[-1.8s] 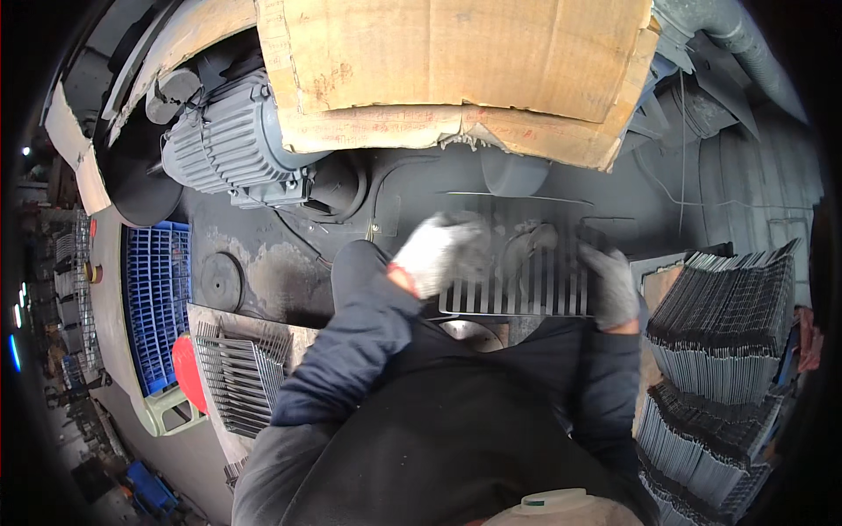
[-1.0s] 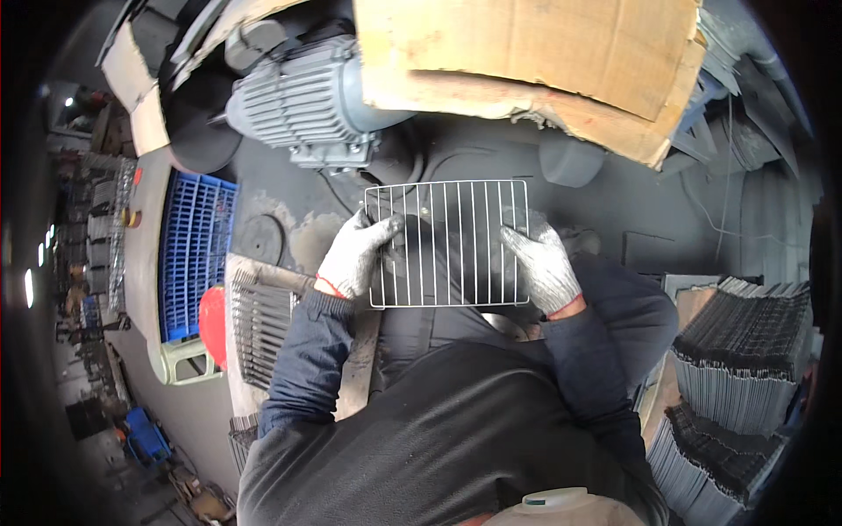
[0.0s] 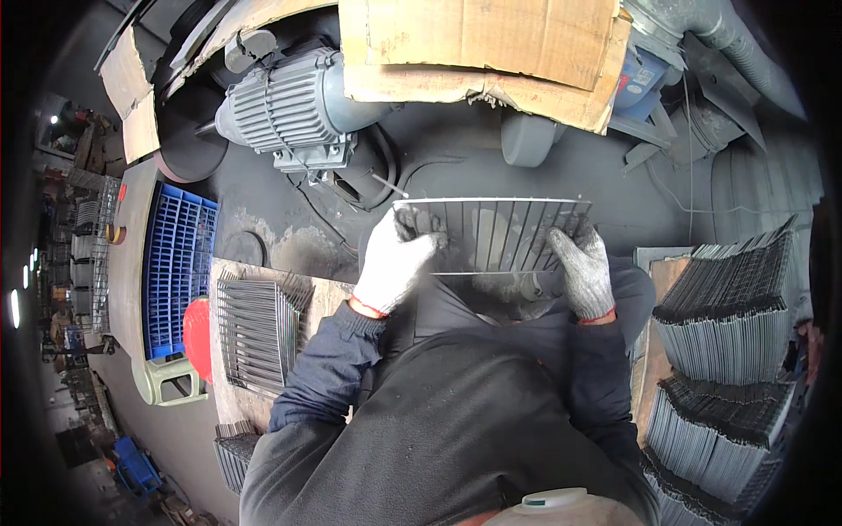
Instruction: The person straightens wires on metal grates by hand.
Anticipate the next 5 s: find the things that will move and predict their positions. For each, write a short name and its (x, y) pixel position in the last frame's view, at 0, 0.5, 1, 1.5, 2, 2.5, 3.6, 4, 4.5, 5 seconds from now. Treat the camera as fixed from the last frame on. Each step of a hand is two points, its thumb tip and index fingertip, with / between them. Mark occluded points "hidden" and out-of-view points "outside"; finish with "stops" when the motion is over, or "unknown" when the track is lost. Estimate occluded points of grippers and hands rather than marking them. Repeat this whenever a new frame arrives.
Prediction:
metal wire grate: (491, 235) (546, 225) (455, 220) (518, 266) (506, 227) (501, 226) (512, 220) (476, 214) (489, 212) (453, 234)
left hand: (437, 234)/(429, 224) (514, 198)/(518, 189) (410, 198)/(412, 205) (485, 263)/(520, 198) (451, 249)/(435, 241) (451, 224)/(438, 204) (479, 187)/(476, 192) (432, 186)/(435, 192) (442, 188)/(444, 198) (399, 242)/(392, 224)
right hand: (554, 233)/(551, 218) (596, 215)/(593, 217) (516, 193)/(506, 203) (534, 263)/(530, 249) (594, 248)/(632, 228) (564, 229)/(571, 219) (569, 224)/(561, 217) (531, 210)/(522, 207) (543, 203)/(535, 200) (519, 231)/(518, 210)

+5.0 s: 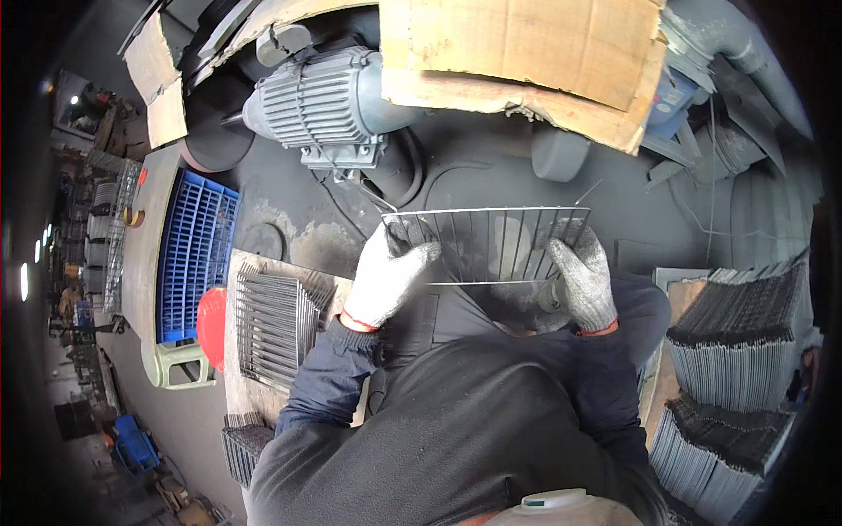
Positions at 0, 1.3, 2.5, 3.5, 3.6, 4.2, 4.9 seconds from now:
metal wire grate: (485, 245) (760, 314) hidden hidden hidden hidden hidden
metal wire grate: hidden (277, 324) (497, 263) (553, 236) (538, 236) (524, 228) (473, 225)
left hand: (431, 249)/(425, 230) (236, 320)/(226, 311) (453, 223)/(454, 196) (514, 212)/(507, 215) (500, 210)/(493, 213) (489, 204)/(494, 209) (428, 200)/(429, 209)
right hand: (549, 246)/(550, 225) (797, 362)/(808, 341) (541, 249)/(543, 238) (596, 228)/(591, 234) (583, 228)/(579, 234) (583, 228)/(577, 224) (529, 215)/(523, 211)

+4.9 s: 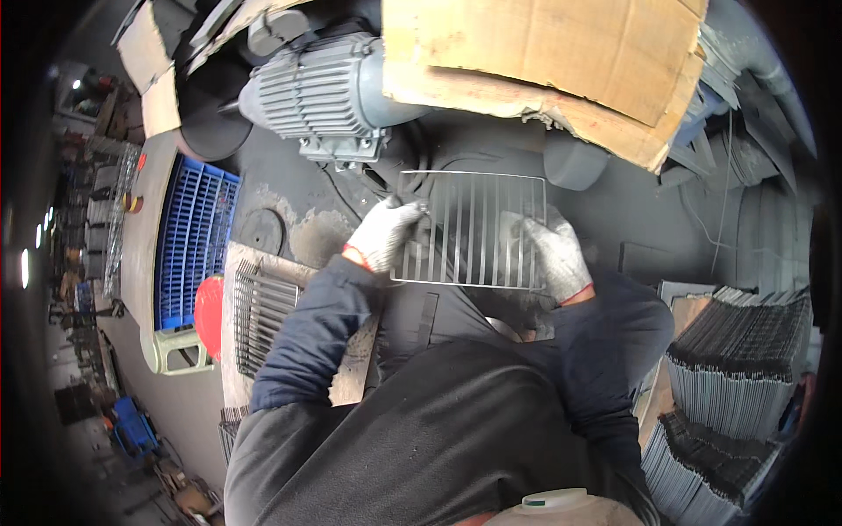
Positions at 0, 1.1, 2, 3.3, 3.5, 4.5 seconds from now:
metal wire grate: (470, 229) (535, 273) (576, 246) (564, 240) (456, 228) (734, 274)
left hand: (423, 202)/(424, 211) (495, 243)/(490, 241) (548, 213)/(541, 205) (520, 211)/(524, 214) (412, 206)/(412, 208) (265, 276)/(252, 249)
right hand: (530, 221)/(524, 215) (613, 283)/(620, 265) (623, 243)/(621, 242) (617, 236)/(608, 228) (520, 216)/(513, 211) (747, 348)/(761, 336)

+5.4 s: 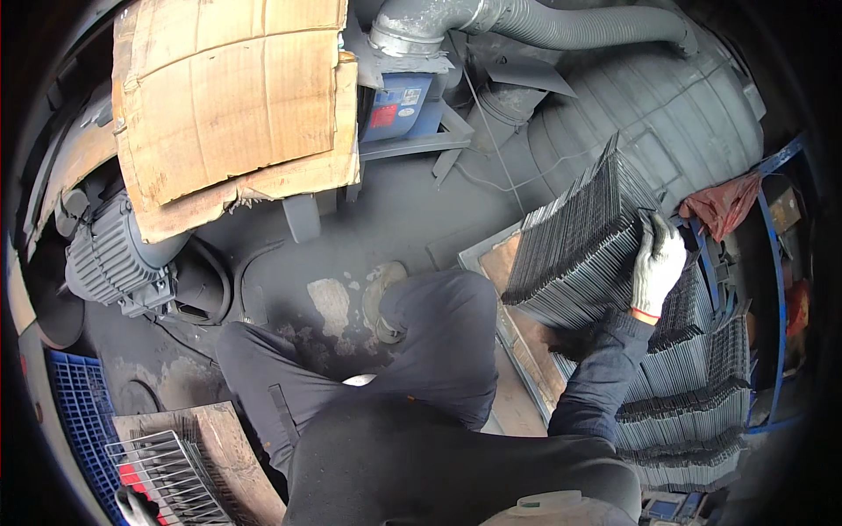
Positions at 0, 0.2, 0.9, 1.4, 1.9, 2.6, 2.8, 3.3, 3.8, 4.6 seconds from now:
metal wire grate: (579, 224) (576, 223) (578, 222) (700, 215) (632, 142) (411, 192) (409, 194) (404, 194) (439, 174) (573, 221)
metal wire grate: (164, 480) (155, 472) (215, 375) (165, 464) (179, 474) (176, 482) stops
left hand: (127, 488)/(131, 486) (104, 475)/(100, 467) (147, 365)/(148, 364) (125, 469)/(129, 468) (138, 475)/(134, 475) (410, 329)/(382, 264) (419, 320)/(397, 256) (422, 319)/(397, 254) (397, 305)/(381, 247) (141, 477)/(135, 480)
right hand: (649, 228)/(658, 215) (639, 232)/(652, 219) (629, 235)/(642, 218) (719, 255)/(721, 245) (669, 221)/(659, 197) (467, 239)/(441, 226) (453, 252)/(419, 241) (448, 270)/(414, 259) (507, 243)/(480, 222) (662, 237)/(662, 208)

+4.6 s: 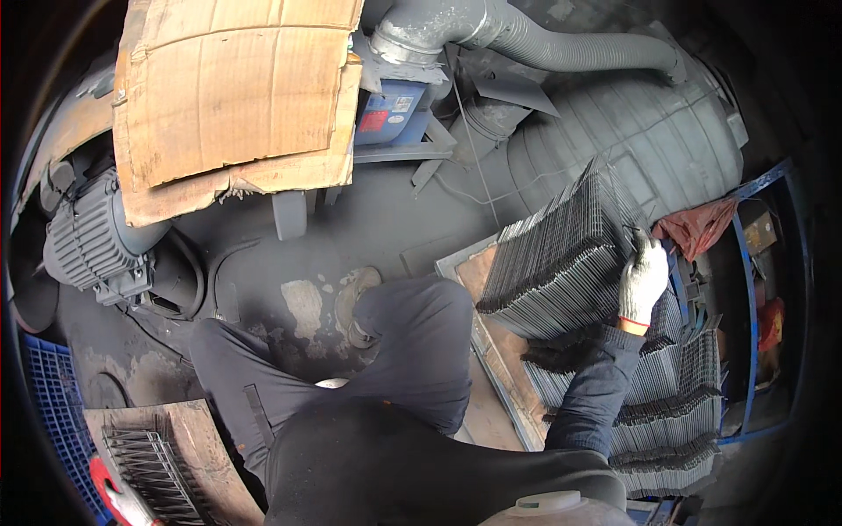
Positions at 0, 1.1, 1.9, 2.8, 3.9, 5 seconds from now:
metal wire grate: (559, 237) (523, 266) (523, 266) hidden hidden hidden
metal wire grate: (147, 473) (148, 475) (133, 472) (304, 306) (328, 287) (321, 288)
left hand: (112, 472)/(105, 474) (121, 470)/(117, 466) (108, 478)/(102, 474) (235, 302)/(191, 256) (286, 285)/(284, 286) (281, 289)/(279, 287)
right hand: (639, 257)/(641, 230) (620, 273)/(637, 261) (472, 272)/(476, 251) (337, 295)/(332, 289) (367, 257)/(362, 255) (363, 251)/(362, 251)

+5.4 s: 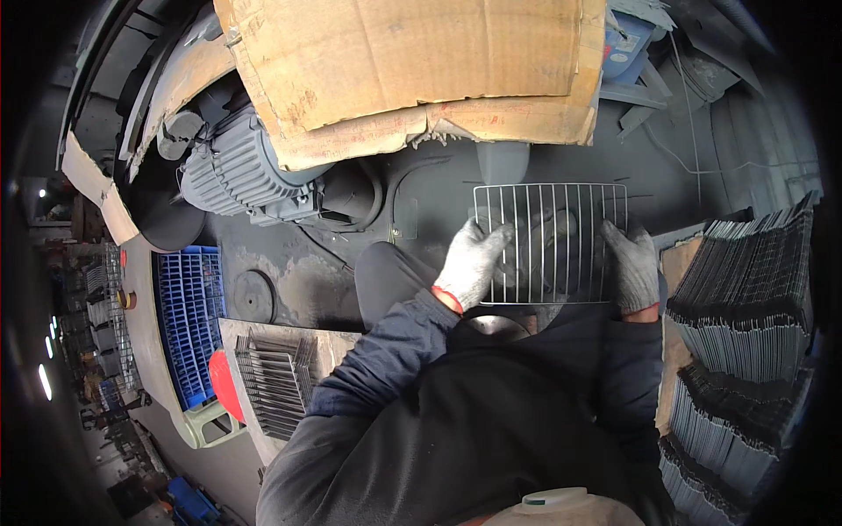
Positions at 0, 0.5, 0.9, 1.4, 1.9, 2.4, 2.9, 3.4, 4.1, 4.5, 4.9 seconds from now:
metal wire grate: (550, 243) (547, 244) (477, 236) (441, 246) (466, 282) (515, 252) (546, 246) (548, 253) (549, 245) (522, 245) (459, 247)
left hand: (501, 230)/(497, 229) (496, 230)/(488, 230) (433, 225)/(441, 227) (393, 241)/(400, 240) (426, 308)/(382, 277) (454, 283)/(448, 287) (499, 269)/(495, 256) (510, 240)/(507, 237) (499, 237)/(493, 229) (482, 236)/(479, 232) (421, 237)/(428, 237)
right hand: (602, 221)/(595, 225) (597, 222)/(592, 223) (544, 219)/(535, 220) (495, 224)/(488, 221) (493, 304)/(489, 281) (605, 299)/(617, 262) (611, 269)/(606, 255) (603, 244)/(613, 218) (592, 232)/(585, 227) (580, 233)/(576, 229) (531, 234)/(523, 222)

